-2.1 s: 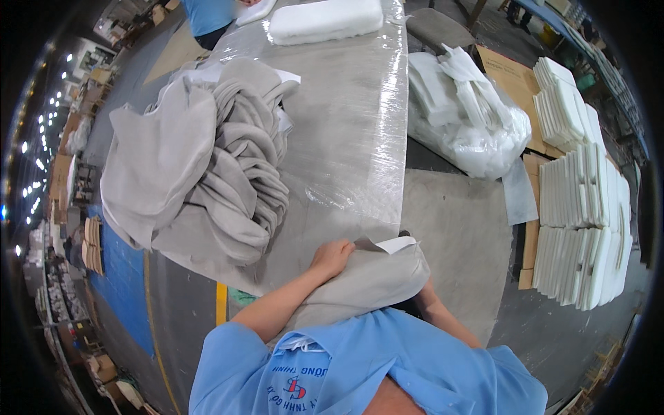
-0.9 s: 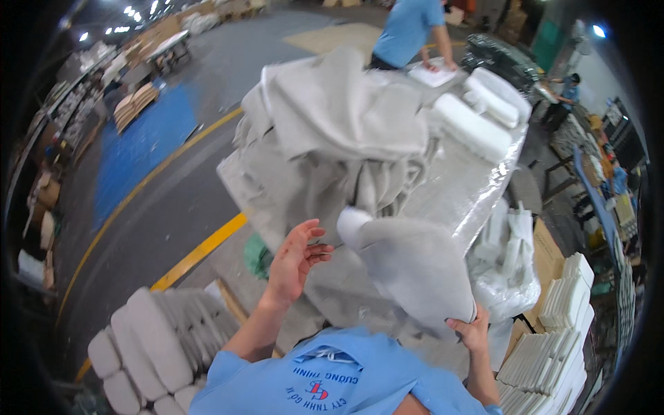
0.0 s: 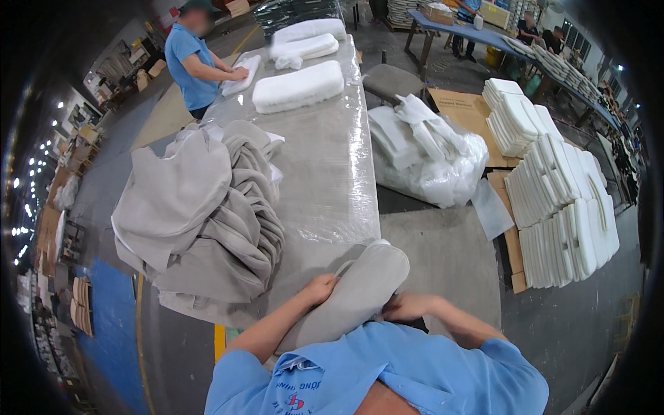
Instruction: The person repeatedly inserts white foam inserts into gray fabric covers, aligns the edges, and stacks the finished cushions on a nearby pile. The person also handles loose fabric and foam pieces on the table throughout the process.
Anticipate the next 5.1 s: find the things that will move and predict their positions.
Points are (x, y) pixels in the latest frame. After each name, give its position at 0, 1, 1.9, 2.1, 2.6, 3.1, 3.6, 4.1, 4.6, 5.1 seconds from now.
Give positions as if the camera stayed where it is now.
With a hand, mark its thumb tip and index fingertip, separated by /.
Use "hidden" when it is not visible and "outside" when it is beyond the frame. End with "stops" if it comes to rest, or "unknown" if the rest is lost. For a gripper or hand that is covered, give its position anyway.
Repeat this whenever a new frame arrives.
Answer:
foam cushion in gray fabric cover: (348, 298) (364, 302) (353, 292) (338, 286) (332, 277) (349, 284) (370, 290) (379, 293) (374, 290) (364, 289)
left hand: (343, 276)/(342, 280) (361, 258)/(359, 263) (359, 255)/(359, 259) (354, 248)/(357, 247) (356, 248)/(359, 245) (359, 244)/(360, 246) (372, 250)/(371, 250) (369, 259)/(364, 262) (372, 250)/(368, 255) (367, 246)/(364, 253)
right hand: (382, 315)/(384, 312) (388, 267)/(388, 266) (371, 231)/(371, 234) (387, 248)/(383, 251) (368, 252)/(369, 254) (387, 254)/(384, 257) (401, 242)/(382, 249) (402, 239)/(380, 248) (396, 253)/(382, 261) (393, 253)/(388, 258)

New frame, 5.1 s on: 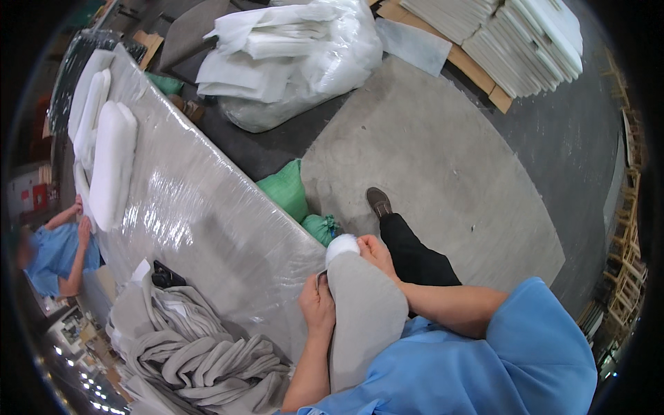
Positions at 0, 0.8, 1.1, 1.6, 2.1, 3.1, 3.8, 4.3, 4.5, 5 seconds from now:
foam cushion in gray fabric cover: (363, 316) (356, 315) (338, 320) (371, 319) (393, 327) (396, 310) (386, 315) (391, 313) (381, 308) (372, 312)
left hand: (323, 274)/(328, 278) (320, 259)/(325, 263) (305, 262)/(311, 264) (336, 272)/(334, 271) (370, 273)/(363, 276) (383, 241)/(374, 249) (382, 255)/(383, 244) (393, 254)/(398, 242) (376, 258)/(382, 243) (338, 303)/(342, 281)
right hand: (358, 238)/(357, 242) (348, 256)/(352, 253) (345, 259)/(347, 255) (352, 243)/(350, 241) (384, 270)/(383, 266) (387, 239)/(392, 242) (389, 246)/(383, 250) (400, 227)/(373, 231) (397, 221)/(371, 226) (392, 215)/(355, 238)

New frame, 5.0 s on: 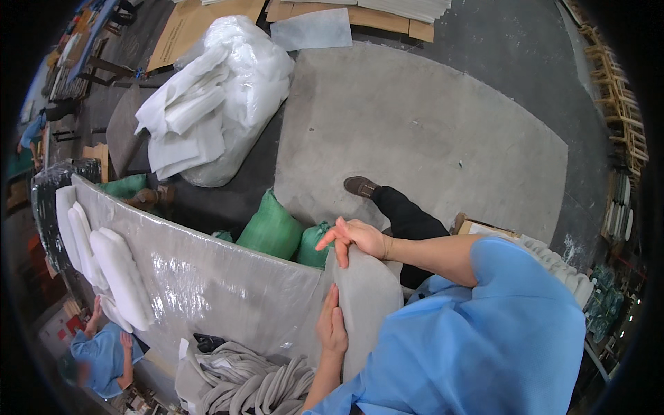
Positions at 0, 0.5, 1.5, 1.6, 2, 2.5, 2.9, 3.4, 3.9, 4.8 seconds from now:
foam cushion in gray fabric cover: (366, 306) (352, 311) (336, 353) (326, 359) (282, 359) (338, 358) (358, 331) (366, 326) stops
left hand: (337, 309)/(334, 289) (330, 309)/(327, 290) outside/(311, 404) (325, 409)/(313, 396) (265, 367)/(261, 344) (329, 337)/(320, 326) (352, 316)/(340, 309) (355, 240)/(353, 247) (376, 256)/(360, 259) (370, 264)/(357, 261)
right hand: (336, 220)/(320, 252) (334, 211)/(337, 221) (365, 331)/(331, 342) (358, 338)/(323, 341) (354, 414)/(312, 401) (332, 332)/(343, 324) (366, 286)/(369, 289) (372, 270)/(371, 275) (369, 261)/(370, 268) (370, 261)/(369, 271)

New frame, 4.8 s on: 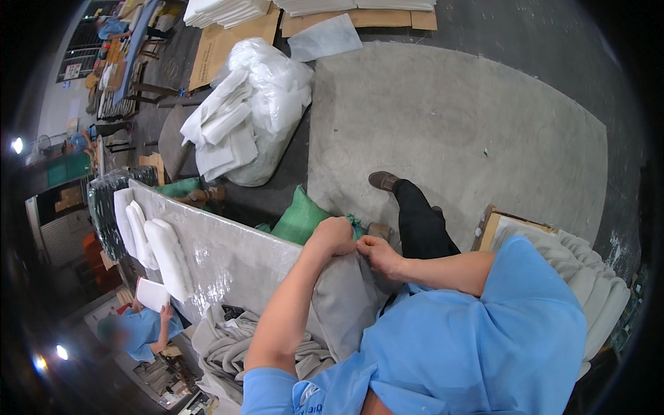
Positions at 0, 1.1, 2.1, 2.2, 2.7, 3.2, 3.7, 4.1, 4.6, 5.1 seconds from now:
foam cushion in gray fabric cover: (345, 301) (383, 275) (372, 280) (373, 281) (354, 282) (365, 288) (363, 298) (356, 294) (368, 290) (363, 292)
left hand: (353, 243)/(343, 241) (361, 226)/(362, 235) (344, 218)/(359, 217) (343, 219)/(357, 218) (347, 224)/(354, 216) (327, 270)/(331, 262) (346, 296)/(356, 293) (328, 313)/(332, 317) (363, 320)/(372, 318) (356, 327)/(363, 322)
right hand: (355, 242)/(354, 250) (365, 221)/(364, 230) (354, 232)/(353, 238) (357, 233)/(356, 238) (324, 235)/(330, 248) (341, 213)/(351, 235) (286, 243)/(303, 254) (297, 272)/(311, 261) (312, 269)/(313, 257) (306, 271)/(304, 260)

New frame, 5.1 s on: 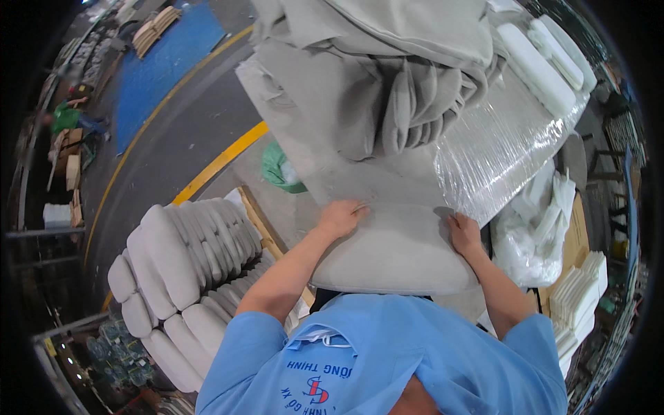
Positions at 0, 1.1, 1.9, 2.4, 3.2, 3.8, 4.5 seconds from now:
foam cushion in gray fabric cover: (394, 247) (380, 239) (416, 241) (398, 253) (401, 256) (402, 257) (397, 264)
left hand: (366, 208)/(360, 209) (309, 221)/(329, 216) (405, 194)/(388, 200) (389, 219)/(387, 213) (376, 211)/(369, 208) (340, 247)/(313, 238) (325, 227)/(322, 235)
right hand: (448, 216)/(455, 222) (423, 258)/(420, 226) (454, 266)/(440, 250) (467, 262)/(460, 255) (429, 205)/(430, 204) (460, 240)/(474, 245) (462, 220)/(461, 235)

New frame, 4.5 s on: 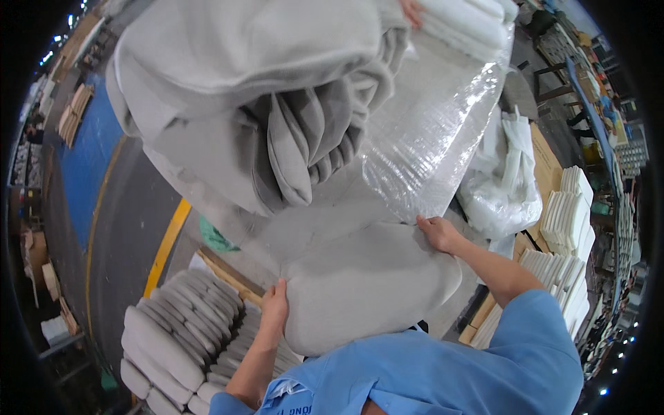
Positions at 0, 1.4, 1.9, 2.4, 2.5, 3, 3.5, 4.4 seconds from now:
foam cushion in gray fabric cover: (365, 288) (410, 244) (412, 238) (408, 238) (407, 237) (411, 236) (407, 237) (416, 235)
left hand: (281, 280)/(283, 284) (456, 169)/(463, 152) (462, 164)/(465, 156) (460, 159)/(467, 153) (460, 156)/(464, 150) (463, 165)/(468, 155) (456, 162)/(459, 147) (471, 160)/(474, 151)
right hand: (418, 218)/(423, 231) (469, 160)/(462, 165) (467, 155)/(463, 161) (471, 156)/(466, 163) (469, 154)/(464, 161) (472, 157)/(467, 163) (469, 172)/(473, 160) (471, 158)/(470, 162)

